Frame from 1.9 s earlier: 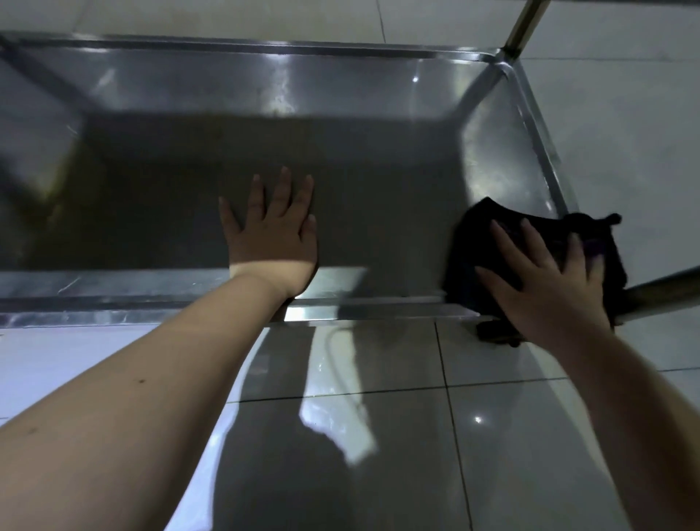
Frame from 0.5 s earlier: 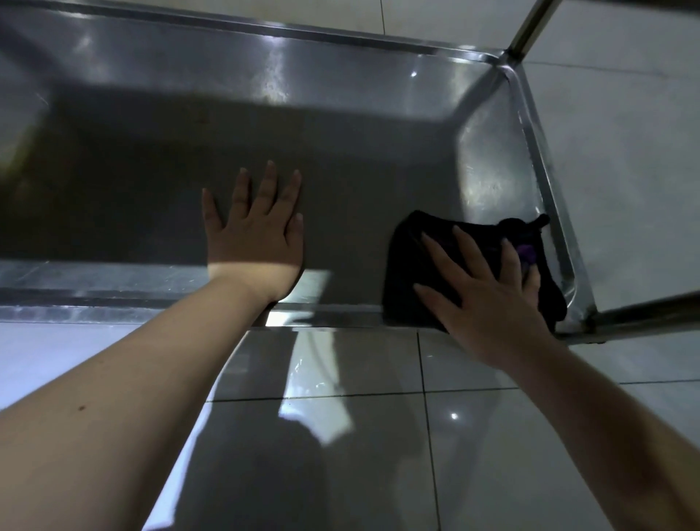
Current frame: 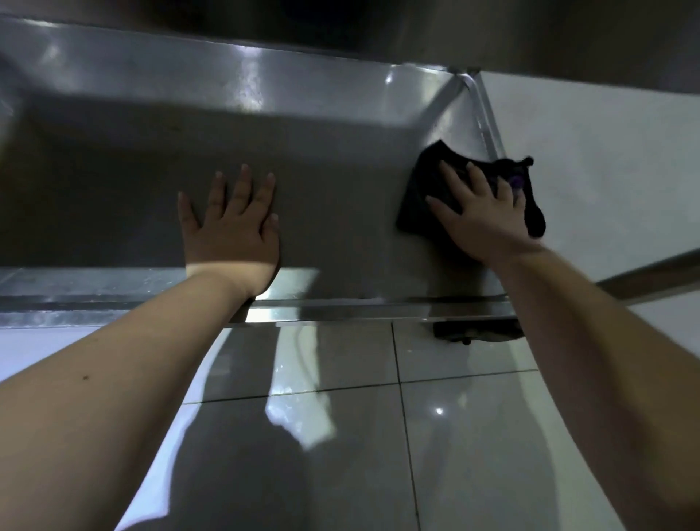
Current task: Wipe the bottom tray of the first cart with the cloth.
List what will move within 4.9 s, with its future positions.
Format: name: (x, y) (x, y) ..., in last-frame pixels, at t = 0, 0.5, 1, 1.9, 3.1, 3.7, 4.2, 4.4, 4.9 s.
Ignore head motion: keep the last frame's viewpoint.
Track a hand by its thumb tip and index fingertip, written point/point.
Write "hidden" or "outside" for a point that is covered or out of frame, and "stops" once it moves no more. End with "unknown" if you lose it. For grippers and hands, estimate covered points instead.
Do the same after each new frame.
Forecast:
dark grey cloth with purple patch: (470, 200) (359, 263) (275, 259) (234, 134) (93, 254) (78, 236) (24, 258) (46, 228) (61, 182)
left hand: (268, 215)/(266, 171) (253, 204)/(255, 163) (303, 265)/(295, 212) (284, 139)/(267, 106) (150, 270)/(140, 215) (122, 256)/(122, 201) (76, 275)/(69, 214) (98, 226)/(86, 173) (108, 197)/(107, 148)
right hand: (432, 205)/(448, 173) (303, 269)/(324, 225) (330, 232)/(339, 201) (276, 238)/(293, 194) (272, 237)/(291, 194) (272, 234)/(289, 190) (168, 219)/(184, 174) stops

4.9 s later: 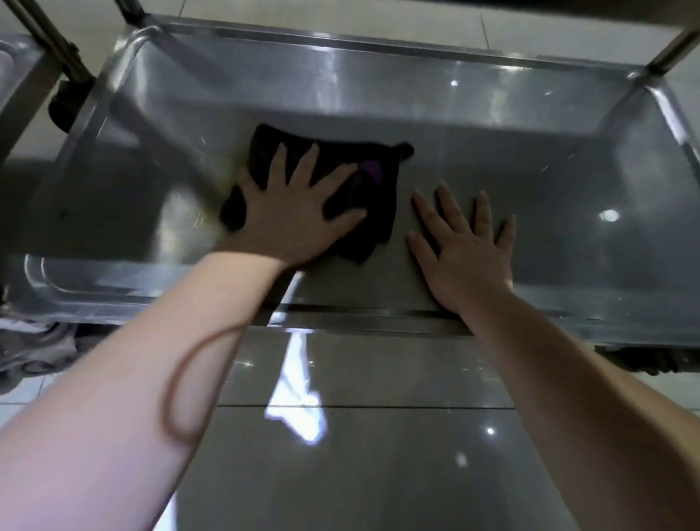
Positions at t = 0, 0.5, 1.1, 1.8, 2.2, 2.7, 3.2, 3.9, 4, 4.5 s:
dark grey cloth with purple patch: (315, 194) (299, 213) (162, 255) (193, 165) (161, 228) (171, 134) (107, 242) (418, 264) (415, 267) (346, 251)
left hand: (362, 209)/(349, 162) (378, 193)/(350, 145) (244, 251)/(217, 198) (265, 160)/(247, 117) (234, 228)/(220, 177) (244, 136)/(223, 97) (194, 247)/(171, 188) (495, 293)/(468, 233) (490, 297)/(468, 234) (441, 253)/(401, 202)
right hand: (415, 232)/(422, 188) (412, 232)/(422, 188) (411, 233)/(421, 194) (303, 233)/(312, 188) (299, 233)/(309, 186) (302, 233)/(311, 187) (302, 229)/(311, 188) (507, 254)/(517, 216) stops

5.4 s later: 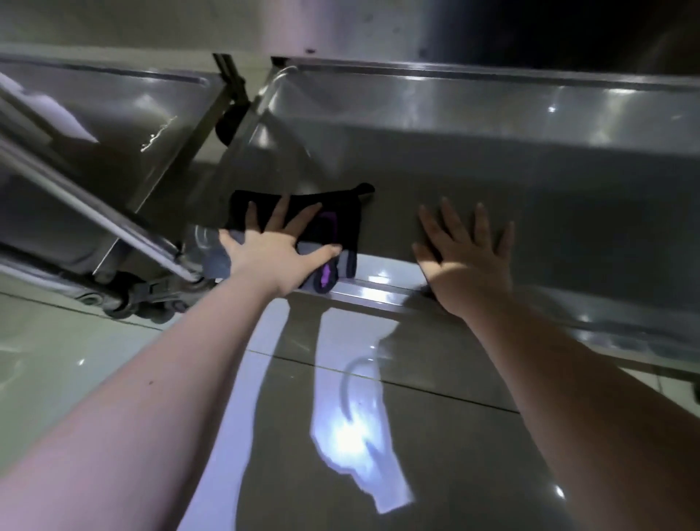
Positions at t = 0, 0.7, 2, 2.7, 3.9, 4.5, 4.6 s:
dark grey cloth with purple patch: (291, 238) (316, 159) (355, 246) (484, 191) (510, 273) (506, 276) (512, 282)
left hand: (337, 250)/(318, 206) (378, 157)/(356, 126) (416, 267)/(401, 218) (530, 197)/(512, 158) (578, 296)/(546, 246) (491, 254)/(500, 213) (499, 261)/(503, 218)
right hand: (419, 244)/(424, 204) (416, 246)/(419, 209) (473, 241)/(476, 201) (578, 265)/(591, 223) (594, 257)/(590, 225) (530, 259)/(539, 228) (547, 263)/(550, 239)

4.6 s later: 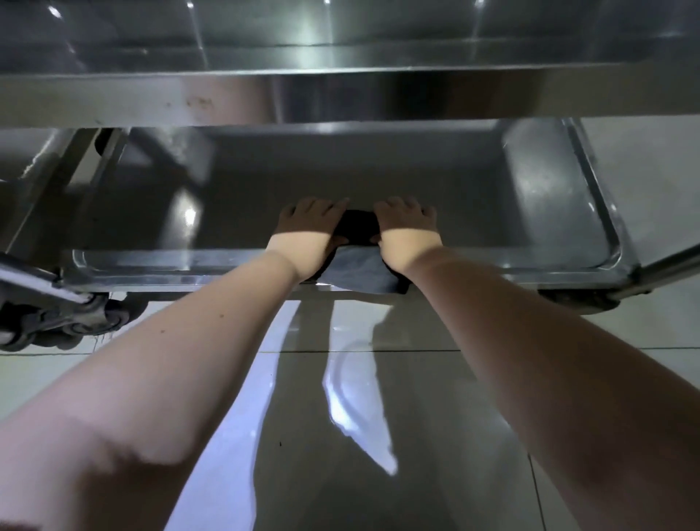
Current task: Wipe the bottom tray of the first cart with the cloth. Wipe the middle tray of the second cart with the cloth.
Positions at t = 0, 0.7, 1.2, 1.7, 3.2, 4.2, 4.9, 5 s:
dark grey cloth with purple patch: (358, 247) (654, 319) hidden hidden hidden hidden hidden hidden
left hand: (342, 233)/(342, 199) (523, 300)/(540, 268) unknown
right hand: (379, 228)/(380, 209) outside unknown

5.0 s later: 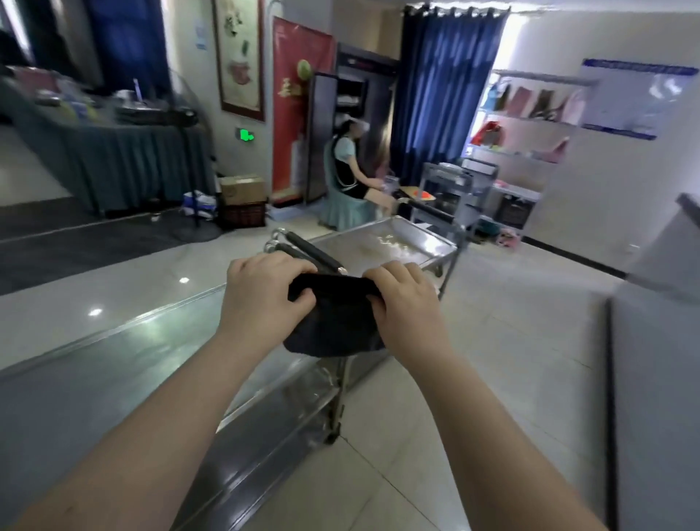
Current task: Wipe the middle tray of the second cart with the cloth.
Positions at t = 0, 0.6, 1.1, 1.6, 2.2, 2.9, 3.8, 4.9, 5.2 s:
dark grey cloth with purple patch: (334, 314) (278, 386) (291, 451) (274, 433) (301, 393) (303, 377) (291, 407) (265, 428) (309, 388)
left hand: (307, 291)/(316, 275) (255, 393)/(253, 380) (269, 464)/(265, 451) (252, 431)/(251, 424) (240, 413)/(234, 403) (253, 397)/(246, 385) (249, 400)/(243, 387) (215, 427)/(207, 414) (216, 427)/(207, 415)
right hand: (376, 293)/(369, 281) (302, 366)/(293, 362) (305, 431)/(295, 428) (283, 411)/(274, 407) (285, 400)/(282, 383) (284, 383)/(281, 368) (278, 417)/(271, 399) (248, 446)/(241, 424) (292, 398)/(292, 379)

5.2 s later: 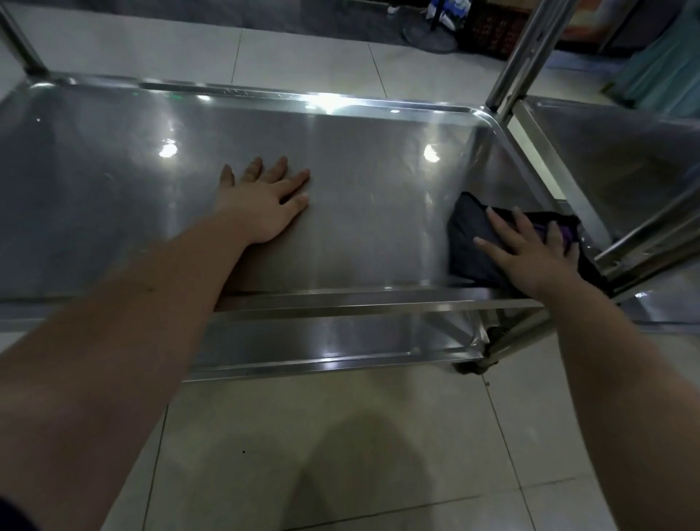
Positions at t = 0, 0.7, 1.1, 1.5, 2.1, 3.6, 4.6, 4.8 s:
dark grey cloth with purple patch: (521, 246) (299, 255) (194, 218) (78, 240) outside outside (255, 247) (307, 246)
left hand: (305, 194)/(305, 169) (361, 259)/(348, 215) (290, 222)/(261, 181) (175, 239)/(151, 191) (101, 243)/(73, 199) (50, 249)/(36, 199) (334, 265)/(303, 214) (361, 238)/(342, 216)
right hand: (474, 240)/(491, 210) (373, 221)/(377, 199) (347, 233)/(363, 199) (346, 229)/(362, 197) (247, 215)/(263, 183) (215, 226)/(243, 187) (359, 229)/(361, 203) (386, 206)/(382, 189)

